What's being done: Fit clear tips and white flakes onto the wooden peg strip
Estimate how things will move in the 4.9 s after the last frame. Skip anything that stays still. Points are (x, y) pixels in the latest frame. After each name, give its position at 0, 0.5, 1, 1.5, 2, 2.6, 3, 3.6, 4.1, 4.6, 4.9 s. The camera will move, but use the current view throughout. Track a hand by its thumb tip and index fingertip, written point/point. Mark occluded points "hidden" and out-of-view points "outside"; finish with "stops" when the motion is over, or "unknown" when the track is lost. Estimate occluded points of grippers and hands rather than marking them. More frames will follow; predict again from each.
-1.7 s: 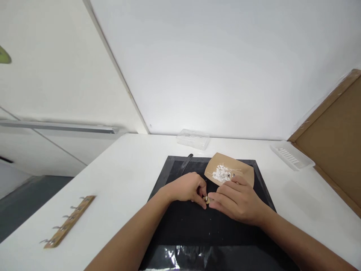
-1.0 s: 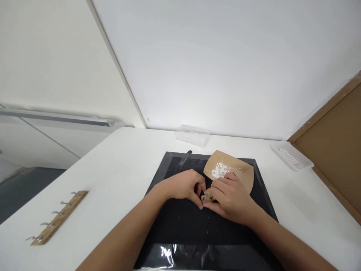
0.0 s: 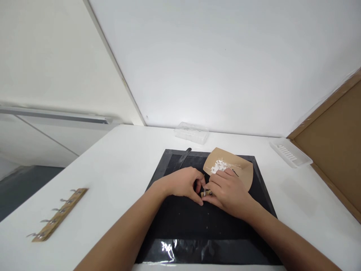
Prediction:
left hand: (202, 208)/(201, 193) (203, 209)/(202, 193) (201, 205)/(201, 194) (201, 202)/(202, 196) (200, 203)/(201, 194) (200, 203)/(202, 194) (200, 204)/(203, 193) (203, 209)/(205, 191) (200, 175)/(194, 180) (199, 164)/(195, 169) (200, 166)/(197, 171)
right hand: (201, 197)/(209, 190) (202, 200)/(210, 191) (202, 202)/(209, 191) (204, 201)/(207, 196) (204, 198)/(208, 197) (207, 196)/(209, 199) (207, 195)/(208, 200) (212, 195)/(218, 194) (239, 211)/(239, 212) (236, 207)/(237, 211) (235, 211)/(237, 212)

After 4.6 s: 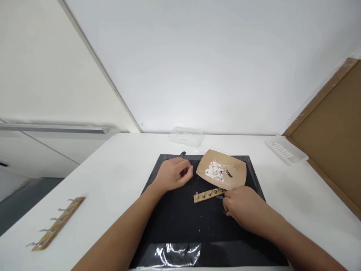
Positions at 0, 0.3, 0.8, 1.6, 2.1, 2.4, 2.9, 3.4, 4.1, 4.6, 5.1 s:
black nail file: (182, 155) (182, 155) (182, 155) (182, 155) (182, 155) (182, 155) (178, 159) (178, 163) (190, 152) (209, 166) (213, 169)
clear nail tip: hidden hidden hidden hidden hidden hidden hidden (221, 194) (229, 165) (227, 163) (226, 163)
clear nail tip: (226, 212) (225, 213) (223, 214) (220, 215) (216, 210) stops
left hand: (190, 168)/(187, 173) (192, 169)/(189, 174) (193, 171)/(190, 175) (193, 171)/(192, 176) (194, 171)/(192, 176) (193, 171)/(193, 176) (178, 157)/(175, 158) (182, 169)/(173, 175) (188, 155)/(188, 154) (205, 168)/(207, 166) (210, 172)/(212, 171)
right hand: (230, 209)/(231, 213) (229, 212)/(231, 214) (225, 212)/(223, 216) (225, 217)/(226, 219) (225, 215)/(224, 217) (221, 217)/(221, 214) (228, 212)/(221, 210) (225, 196)/(225, 199) (232, 164)/(236, 171) (230, 162)/(233, 171) (229, 162)/(231, 171)

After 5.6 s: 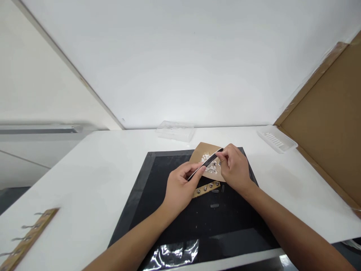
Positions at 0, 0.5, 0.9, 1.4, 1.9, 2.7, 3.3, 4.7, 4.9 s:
black nail file: (205, 164) (206, 165) (207, 164) (206, 164) (205, 166) (205, 164) (192, 157) (179, 156) (179, 156)
clear nail tip: (216, 154) (216, 156) (219, 155) (220, 153) (210, 161) (207, 163) (216, 159) (207, 186) (210, 185)
left hand: (205, 168)/(207, 166) (206, 168)/(206, 166) (206, 168)/(207, 167) (207, 169)/(207, 169) (206, 169)/(207, 169) (205, 169)/(205, 167) (191, 161)/(192, 160) (207, 184)/(208, 178) (209, 185)/(208, 181)
right hand: (219, 153)/(222, 162) (219, 154)/(224, 164) (222, 154)/(226, 163) (221, 152)/(226, 161) (214, 156)/(221, 166) (212, 157)/(219, 167) (219, 157)/(226, 166) (210, 185)/(220, 198) (210, 188)/(220, 202)

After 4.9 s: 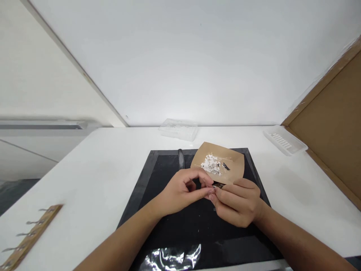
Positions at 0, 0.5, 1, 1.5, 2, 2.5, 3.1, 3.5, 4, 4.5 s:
clear nail tip: (214, 189) (214, 191) (208, 185) (208, 182) (208, 182) (207, 181) (213, 173) (214, 172) hidden hidden
left hand: (213, 189)/(211, 184) (212, 197)/(211, 181) (209, 190)/(207, 171) (206, 183)/(204, 167) (198, 168)/(198, 168) (194, 172)/(198, 171) (195, 181)/(199, 178) (197, 178)/(198, 178) (188, 180)/(193, 180) (186, 181)/(192, 181)
right hand: (213, 192)/(224, 208) (216, 192)/(225, 208) (209, 190)/(212, 183) (206, 191)/(213, 187) (211, 180)/(215, 183) (212, 185)/(210, 185) (219, 176)/(215, 177) (220, 175)/(216, 176) (219, 180)/(216, 171) (235, 158)/(239, 156)

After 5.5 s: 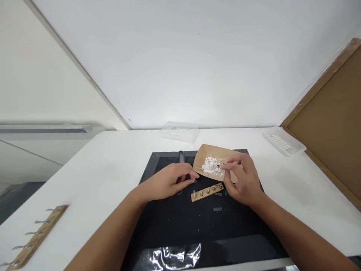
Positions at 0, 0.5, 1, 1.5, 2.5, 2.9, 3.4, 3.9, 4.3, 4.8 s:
clear nail tip: hidden (209, 178) (211, 180) (210, 182) (207, 187) (200, 192) stops
left hand: (194, 179)/(200, 179) (199, 178)/(206, 180) (208, 180)/(211, 182) (205, 184)/(209, 184) (191, 185)/(202, 178) (193, 186)/(201, 182) stops
right hand: (228, 171)/(222, 169) (217, 179)/(215, 177) (212, 184)/(213, 181) (212, 184)/(211, 181) (207, 193)/(205, 184) (201, 194)/(203, 189) (201, 193)/(203, 189) (201, 192)/(203, 188) (200, 193)/(203, 189) (199, 195)/(203, 189)

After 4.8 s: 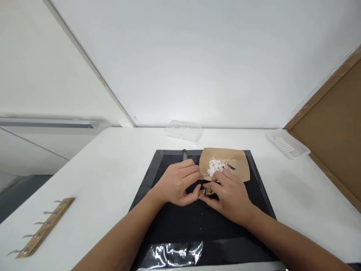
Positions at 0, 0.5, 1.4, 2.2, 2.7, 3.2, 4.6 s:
clear nail tip: (220, 208) (220, 208) (220, 208) (220, 208) hidden hidden (214, 174)
left hand: (199, 183)/(203, 183) (199, 184)/(203, 177) (199, 192)/(201, 166) (199, 187)/(201, 168) (220, 208)/(209, 208) (223, 212)/(221, 210) (211, 173)/(210, 175)
right hand: (202, 194)/(206, 188) (202, 200)/(204, 195) (202, 193)/(207, 199) (213, 189)/(212, 185) (228, 171)/(228, 174) (226, 172)/(228, 174) (228, 175)/(222, 174)

